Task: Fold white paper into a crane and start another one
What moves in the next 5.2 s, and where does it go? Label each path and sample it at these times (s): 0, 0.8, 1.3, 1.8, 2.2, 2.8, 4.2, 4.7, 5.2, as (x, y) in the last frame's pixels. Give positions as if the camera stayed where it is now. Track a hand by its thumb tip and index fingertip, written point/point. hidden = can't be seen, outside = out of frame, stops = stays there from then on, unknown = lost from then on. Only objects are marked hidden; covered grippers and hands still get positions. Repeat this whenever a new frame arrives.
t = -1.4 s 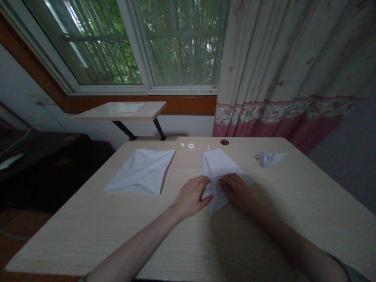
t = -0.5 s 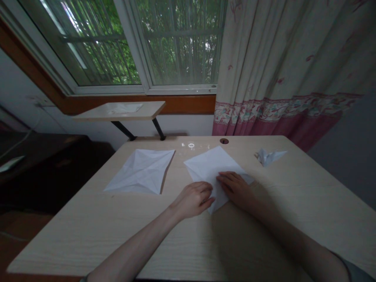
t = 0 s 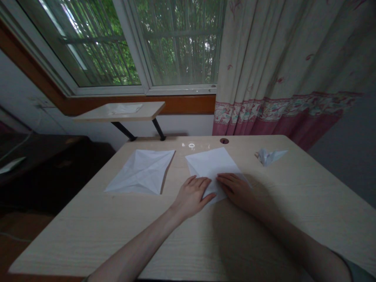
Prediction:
white origami paper sheet: (214, 171) (213, 170) (212, 168) (212, 167) (212, 166) (213, 166) (211, 173) (207, 176) (207, 177)
left hand: (215, 195)/(213, 182) (213, 197)/(211, 187) (210, 191)/(210, 190) (198, 184)/(202, 183) (197, 183)/(201, 182) (207, 184)/(207, 183) (206, 191)/(211, 181) (207, 189)/(210, 185) (213, 199)/(218, 189)
right hand: (224, 185)/(215, 180) (223, 186)/(215, 182) (224, 185)/(217, 183) (225, 184)/(223, 175) (229, 175)/(232, 166) (230, 175)/(235, 175) (225, 182)/(219, 169) stops

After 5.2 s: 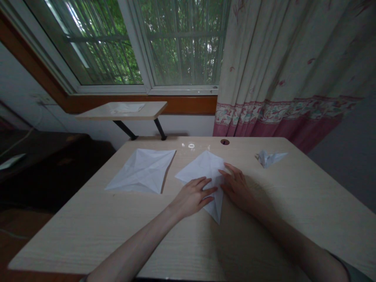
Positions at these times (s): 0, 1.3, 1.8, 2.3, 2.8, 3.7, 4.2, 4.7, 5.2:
right hand: (226, 183)/(220, 172) (227, 181)/(222, 173) (227, 181)/(228, 184) (226, 182)/(227, 185) (226, 184)/(226, 186) (225, 194)/(227, 196) (223, 201)/(229, 203) (225, 209)/(228, 210) (227, 216)/(230, 216)

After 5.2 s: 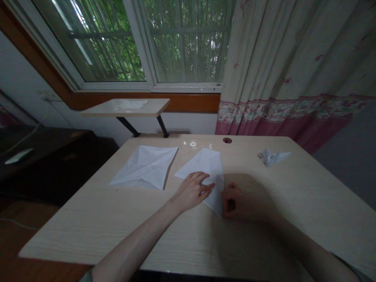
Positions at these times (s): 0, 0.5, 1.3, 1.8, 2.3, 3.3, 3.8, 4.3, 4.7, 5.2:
right hand: (228, 214)/(231, 214) (227, 218)/(230, 215) (228, 183)/(228, 186) (228, 183)/(228, 187) (228, 183)/(227, 187) (227, 185)/(218, 179) (227, 185)/(221, 184) (226, 181)/(227, 187) stops

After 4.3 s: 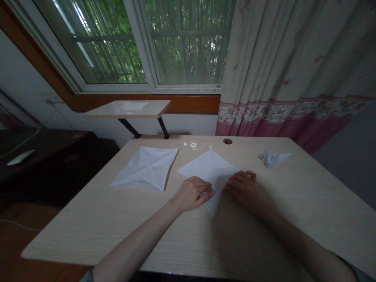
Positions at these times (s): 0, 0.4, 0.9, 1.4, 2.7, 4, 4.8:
left hand: (212, 194)/(213, 193) (218, 212)/(215, 194) (213, 190)/(211, 183) (208, 184)/(212, 180) (202, 175)/(201, 175) (200, 173)/(195, 164) (211, 189)/(215, 184)
right hand: (227, 182)/(228, 187) (228, 181)/(228, 186) (228, 182)/(228, 187) (226, 182)/(226, 187) (228, 179)/(227, 183) (227, 181)/(224, 178) (228, 184)/(220, 178)

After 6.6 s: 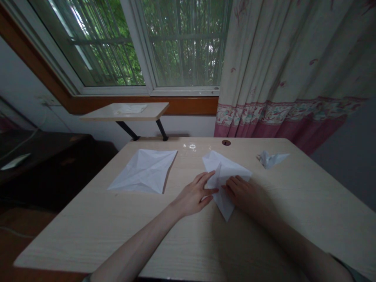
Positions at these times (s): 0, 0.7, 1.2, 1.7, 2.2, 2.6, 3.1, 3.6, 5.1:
left hand: (212, 198)/(220, 192) (211, 198)/(219, 190) (211, 197)/(216, 192) (207, 191)/(209, 191) (205, 186)/(204, 186) (207, 186)/(203, 187) (205, 185)/(203, 186) (206, 187)/(203, 186) (214, 208)/(209, 173)

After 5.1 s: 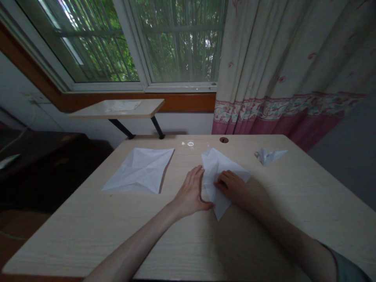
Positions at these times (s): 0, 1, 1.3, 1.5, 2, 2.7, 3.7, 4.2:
left hand: (212, 206)/(206, 171) (215, 221)/(208, 170) (215, 222)/(209, 171) (216, 223)/(209, 172) (216, 217)/(207, 168) (214, 218)/(207, 170) (209, 192)/(209, 182) (206, 188)/(209, 182)

